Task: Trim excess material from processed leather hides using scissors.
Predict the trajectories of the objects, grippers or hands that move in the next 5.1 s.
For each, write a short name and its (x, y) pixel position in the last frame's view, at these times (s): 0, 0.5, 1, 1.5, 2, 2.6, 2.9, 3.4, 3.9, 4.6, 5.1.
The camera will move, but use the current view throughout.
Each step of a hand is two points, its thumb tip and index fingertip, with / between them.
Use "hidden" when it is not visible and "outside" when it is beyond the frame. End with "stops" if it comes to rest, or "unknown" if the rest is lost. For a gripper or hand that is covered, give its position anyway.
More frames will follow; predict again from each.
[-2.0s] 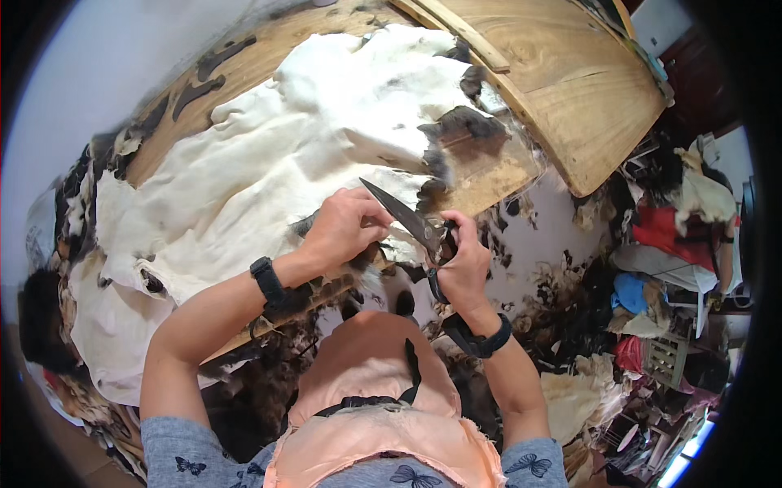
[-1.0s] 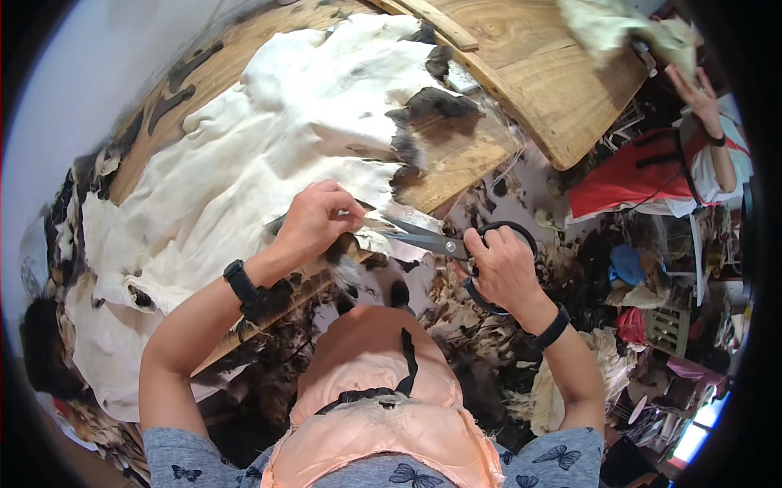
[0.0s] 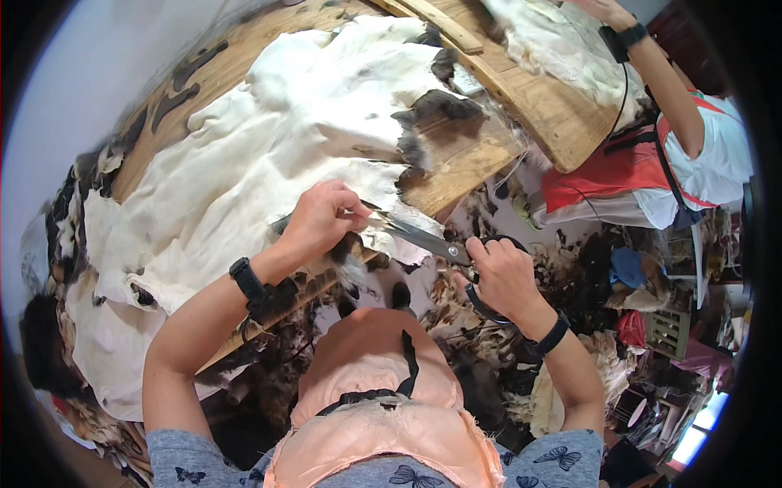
large black-handled scissors: (452, 251) (441, 247) (431, 243) (468, 264) (512, 260) (384, 168) (322, 97) (312, 103) (404, 15) (409, 148) (506, 177)
large white hide with dark fur edges: (275, 161) (276, 160) (274, 160) (280, 158) (275, 186) (275, 186) (275, 186) (265, 193) (280, 154) (314, 128) (315, 158)
left hand: (360, 222)/(362, 213) (349, 216)/(351, 211) (347, 215)/(338, 205) (355, 204)/(353, 187) (432, 281)/(448, 257) (171, 325)/(168, 317) (134, 311)/(111, 298) (136, 308)/(108, 282) (175, 317)/(167, 291) (165, 291)/(165, 277) (195, 335)/(204, 320)
right hand: (458, 272)/(477, 252) (447, 265)/(468, 250) (436, 260)/(456, 240) (475, 281)/(489, 267) (503, 267)/(513, 252) (404, 188)/(393, 166) (340, 115)/(337, 91) (336, 113)/(326, 97) (430, 22)/(416, 8) (422, 162)/(417, 135) (524, 187)/(508, 164)

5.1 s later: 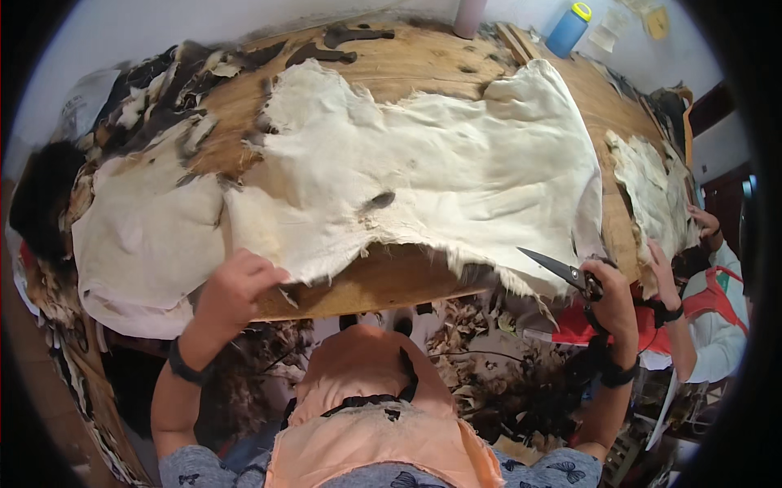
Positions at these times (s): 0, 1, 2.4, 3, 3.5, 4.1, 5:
large black-handled scissors: (578, 278) (530, 293) (492, 295) (458, 322) (350, 364) (295, 339) (289, 335)
large white hide with dark fur edges: (428, 183) (424, 189) (415, 190) (408, 191) (406, 191) (402, 195) (401, 187)
left hand: (260, 285)/(281, 276) (314, 318)/(314, 301) (293, 311)/(289, 297) (313, 334)/(307, 319) (253, 287)/(257, 286) (253, 291)/(255, 295) (255, 301)/(260, 302)
right hand: (585, 291)/(585, 270) (522, 300)/(527, 295) (490, 308)/(492, 301) (454, 326)/(452, 317) (348, 382)/(351, 374) (288, 353)/(284, 349) (287, 344)/(284, 355)

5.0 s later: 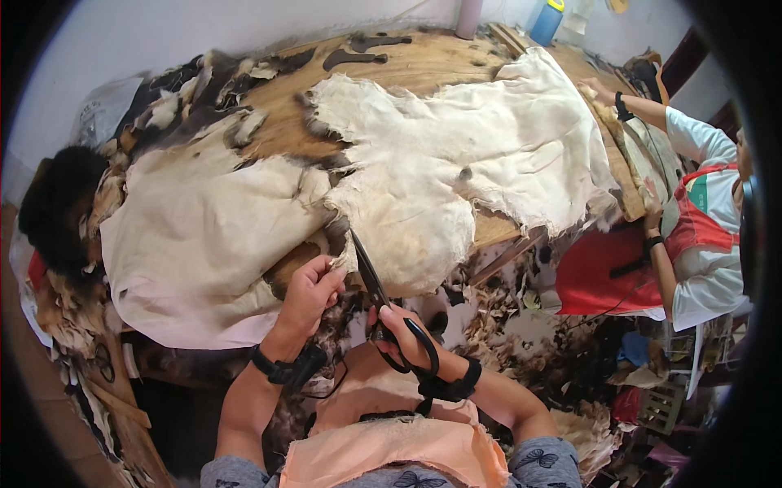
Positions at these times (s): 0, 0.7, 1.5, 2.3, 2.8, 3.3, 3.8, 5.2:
large black-handled scissors: (380, 300) (435, 286) (477, 282) (508, 258) (561, 229) (564, 221) (579, 218) (491, 157)
large white hide with dark fur edges: (458, 152) (489, 151) (489, 151) (489, 151) (489, 151) (486, 155) (507, 157) (642, 184)
left hand: (343, 270)/(347, 270) (331, 303)/(332, 302) (343, 291)/(360, 269) (336, 281)/(348, 270) (351, 279)/(360, 269) (367, 305)/(379, 298) (458, 219)/(450, 233) (451, 204)/(446, 204)
right hand: (383, 308)/(373, 326) (435, 290)/(424, 305) (471, 282)/(459, 297) (509, 260)/(493, 282) (562, 230)/(548, 251) (571, 221)/(560, 244) (570, 222)/(574, 219) (498, 174)/(508, 163)

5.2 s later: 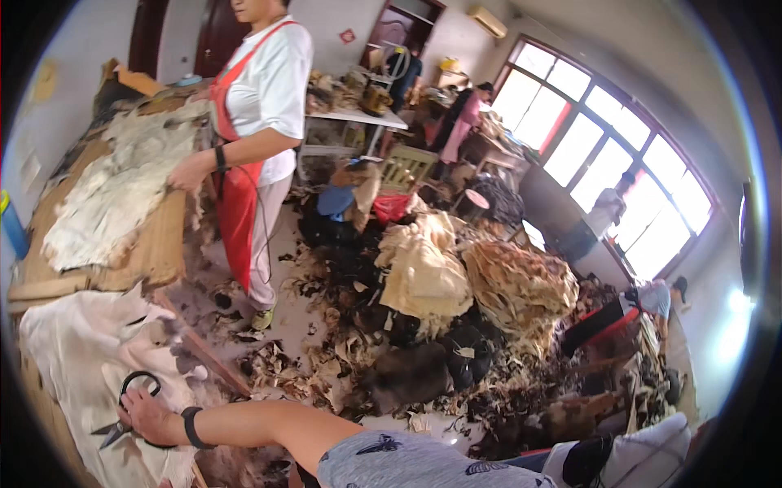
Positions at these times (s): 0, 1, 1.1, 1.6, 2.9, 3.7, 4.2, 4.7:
large black-handled scissors: (121, 428) (120, 426) (121, 426) (120, 429) (130, 411) (132, 425) (136, 424) (131, 417)
large white hide with dark fur edges: (110, 390) (110, 390) (110, 390) (110, 390) (110, 390) (102, 417) (103, 446) (125, 473)
right hand: (136, 425)/(124, 406) (128, 429)/(116, 407) (134, 427)/(121, 403) (133, 427)/(120, 405) (131, 429)/(119, 408) (146, 420)/(131, 404) (143, 414)/(138, 404) (147, 409)/(132, 401)

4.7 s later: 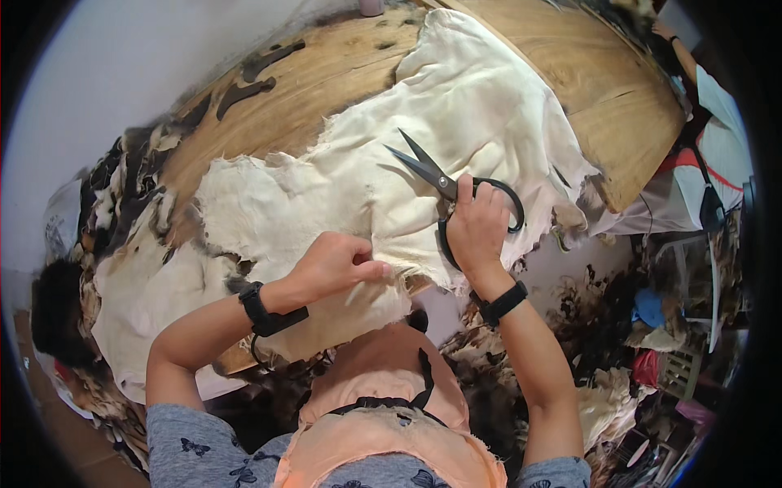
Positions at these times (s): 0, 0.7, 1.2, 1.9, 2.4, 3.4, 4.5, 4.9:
large black-handled scissors: (444, 183) (451, 182) (494, 195) (526, 273) (539, 331) (535, 331) (480, 230) (462, 217)
large white hide with dark fur edges: (385, 195) (369, 202) (381, 198) (423, 192) (425, 194) (365, 172) (348, 196) (339, 196)
left hand: (385, 267)/(358, 269) (368, 257)/(357, 264) (283, 331)/(276, 305) (403, 166)/(412, 145) (457, 116)/(461, 77) (328, 17)/(318, 11) (285, 335)/(274, 324) (336, 298)/(331, 244)
right hand: (463, 202)/(467, 183) (468, 200)/(471, 180) (492, 213)/(512, 204) (515, 286)/(532, 283) (526, 338)/(540, 338) (519, 336)/(538, 330) (495, 256)/(496, 232) (497, 226)/(484, 210)

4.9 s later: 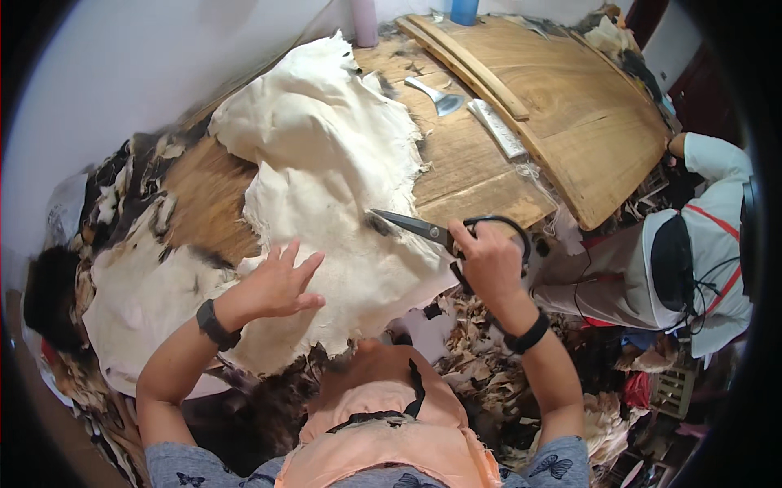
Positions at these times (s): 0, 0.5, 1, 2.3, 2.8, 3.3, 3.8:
large black-handled scissors: (436, 233) (407, 222) (481, 224) (408, 241) (388, 246) (386, 225) (381, 225)
large white hide with dark fur edges: (330, 207) (330, 207) (324, 203) (315, 204) (317, 207) (318, 211) (310, 215)
left hand: (316, 304)/(316, 254) (293, 272)/(293, 250) (355, 254)/(368, 243) (351, 243)/(357, 239) (356, 233)/(363, 235) (355, 236)/(370, 237) (345, 241)/(366, 243)
right hand: (469, 242)/(457, 226) (433, 218)/(424, 210) (487, 242)/(482, 218) (377, 260)/(378, 248) (355, 267)/(360, 256) (390, 255)/(411, 212) (385, 246)/(404, 217)

